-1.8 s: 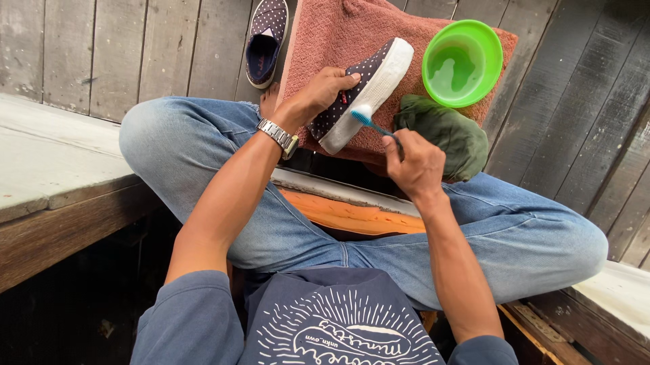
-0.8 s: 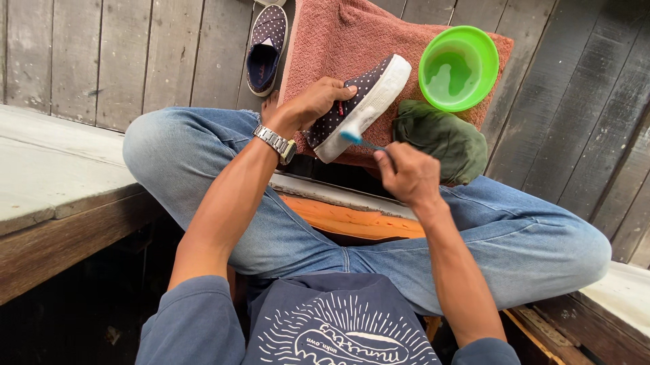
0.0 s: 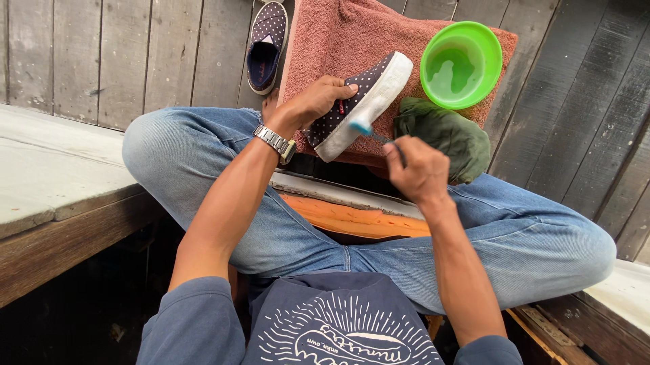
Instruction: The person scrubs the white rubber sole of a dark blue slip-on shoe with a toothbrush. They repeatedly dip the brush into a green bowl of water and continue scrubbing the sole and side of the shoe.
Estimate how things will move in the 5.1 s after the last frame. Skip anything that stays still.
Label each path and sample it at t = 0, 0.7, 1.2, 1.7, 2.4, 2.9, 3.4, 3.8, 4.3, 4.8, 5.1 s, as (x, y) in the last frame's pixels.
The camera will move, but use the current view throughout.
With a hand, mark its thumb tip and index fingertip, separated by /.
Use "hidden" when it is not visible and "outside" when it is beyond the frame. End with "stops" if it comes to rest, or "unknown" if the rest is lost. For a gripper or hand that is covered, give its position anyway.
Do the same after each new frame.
blue toothbrush: (379, 138) (363, 148) (390, 128) (392, 125) (371, 149) (360, 153) (349, 163) (348, 164) (358, 152) (377, 138) (361, 151)
right hand: (382, 147)/(390, 148) (376, 152)/(385, 154) (392, 139)/(402, 142) (397, 133)/(408, 138) (378, 157)/(387, 160) (364, 162)/(374, 169) (358, 168)/(369, 175) (356, 168)/(368, 174) (362, 161)/(374, 168) (378, 151)/(387, 157) (364, 160)/(376, 168)

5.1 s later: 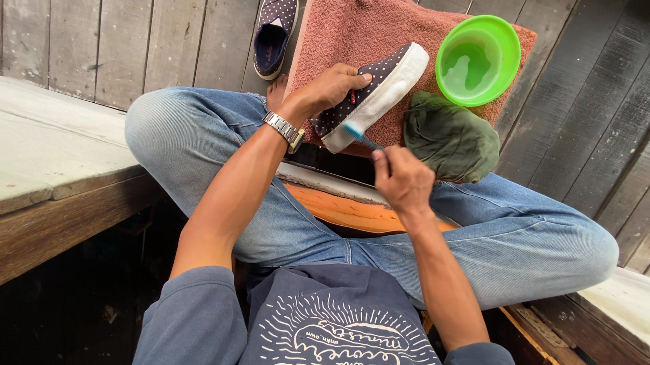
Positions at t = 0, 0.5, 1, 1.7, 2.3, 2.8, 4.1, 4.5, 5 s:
blue toothbrush: (371, 145) (387, 131) (371, 144) (390, 129) (345, 167) (359, 157) (360, 152) (358, 153) (350, 160)
right hand: (373, 154)/(385, 163) (390, 143)/(400, 155) (383, 150)/(393, 160) (393, 139)/(403, 151) (353, 173)/(364, 183) (361, 165)/(372, 174) (369, 158)/(380, 169) (368, 158)/(378, 167) (359, 165)/(370, 174)

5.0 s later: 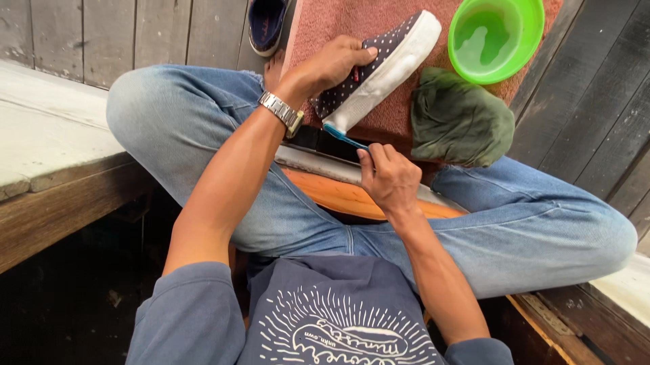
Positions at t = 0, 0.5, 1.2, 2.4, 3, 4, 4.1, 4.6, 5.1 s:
blue toothbrush: (352, 143) (373, 124) (374, 125) (408, 107) (408, 99) (408, 101) (423, 87) (396, 110) (421, 87)
left hand: (377, 49)/(360, 65) (377, 49)/(363, 67) (375, 50)/(367, 70) (370, 58)/(363, 74) (377, 52)/(369, 71) (385, 56)/(377, 76) (386, 54)/(379, 72) (377, 53)/(368, 73) (376, 54)/(367, 74)
right hand: (362, 149)/(374, 158) (381, 137)/(393, 150) (387, 133)/(396, 139) (416, 116)/(425, 120) (418, 107)/(426, 109) (416, 112)/(425, 114) (425, 102)/(436, 102) (411, 114)/(420, 117) (425, 101)/(436, 103)

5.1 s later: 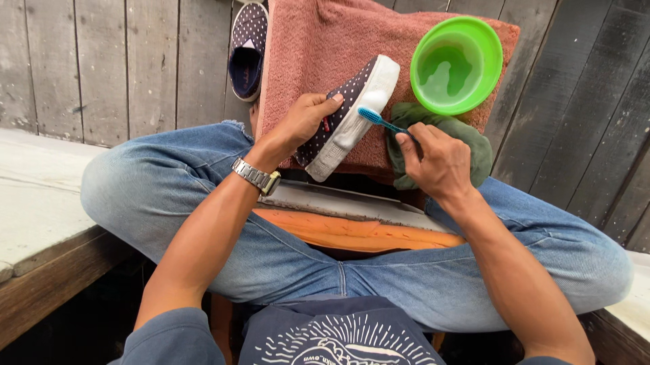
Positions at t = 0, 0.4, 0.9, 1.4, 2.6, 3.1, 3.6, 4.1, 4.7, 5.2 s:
blue toothbrush: (390, 126) (382, 136) (354, 168) (360, 160) (368, 155) (355, 174) (369, 164) (352, 183) (349, 179) (348, 179)
left hand: (343, 100)/(336, 119) (343, 100)/(337, 120) (344, 97)/(342, 119) (335, 87)/(342, 106) (337, 90)/(343, 111) (339, 90)/(337, 114) (338, 88)/(343, 112) (338, 92)/(338, 119) (339, 89)/(345, 113) (337, 87)/(346, 110)
right hand: (395, 139)/(407, 139) (388, 147)/(401, 149) (364, 172)/(375, 171) (372, 163)/(387, 170) (374, 163)/(389, 170) (366, 178)/(381, 187) (375, 171)/(385, 174) (362, 188)/(378, 196) (360, 187)/(375, 195) (359, 193)/(370, 198)

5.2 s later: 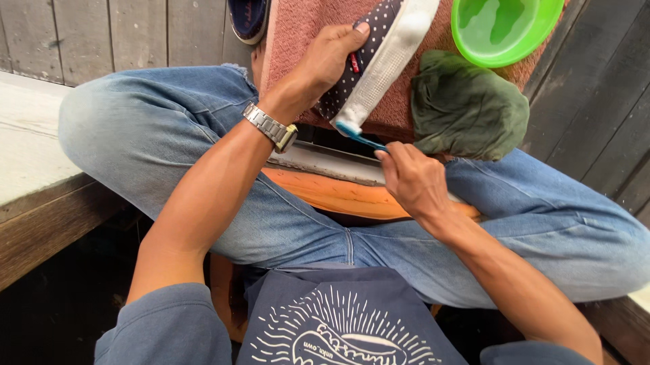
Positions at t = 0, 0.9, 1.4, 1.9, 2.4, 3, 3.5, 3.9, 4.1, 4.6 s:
blue toothbrush: (369, 142) (362, 155) (365, 149) (362, 149) (361, 147) (367, 141) (375, 140) (377, 133) stops
left hand: (370, 28)/(378, 58) (371, 28)/(369, 59) (371, 30)/(374, 60) (371, 30)/(357, 58) (373, 30)/(355, 57) (372, 29)/(374, 57) (370, 28)/(377, 58) (368, 32)/(369, 62) stops
right hand: (380, 158)/(391, 165) (374, 160)/(387, 169) (376, 158)/(388, 166) (374, 158)/(385, 164) (372, 156)/(385, 163) (378, 150)/(391, 162) (389, 143)/(401, 154) (388, 139)/(402, 146) (381, 142)/(397, 148) (385, 140)/(400, 144)

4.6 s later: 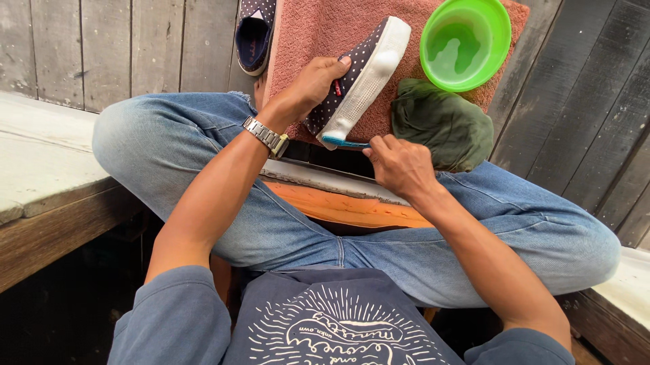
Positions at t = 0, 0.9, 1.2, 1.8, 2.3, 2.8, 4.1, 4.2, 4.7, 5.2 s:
dark blue polka-dot slip-on shoe: (360, 82) (356, 88) (357, 90) (355, 91) (355, 90) (357, 94) (355, 94) (354, 96) (355, 97) (350, 109)
blue toothbrush: (355, 145) (378, 119) (380, 117) (369, 127) (392, 107) (379, 120) (394, 107) (399, 104) (386, 117) (402, 102)
left hand: (349, 59)/(350, 84) (355, 71)/(348, 94) (349, 72)/(342, 90) (350, 72)/(344, 94) (350, 73)/(342, 94) (356, 77)/(349, 97) (350, 79)/(341, 97) (349, 79)/(341, 95) (359, 78)/(350, 92) (351, 90)/(342, 100)
right hand: (367, 149)/(380, 152) (385, 130)/(398, 134) (384, 131)/(397, 134) (379, 135)/(391, 138) (396, 121)/(411, 122) (392, 125)/(406, 128) (400, 119)/(414, 121) (407, 115)/(419, 115) (398, 123)/(409, 127) (406, 116)/(417, 119)

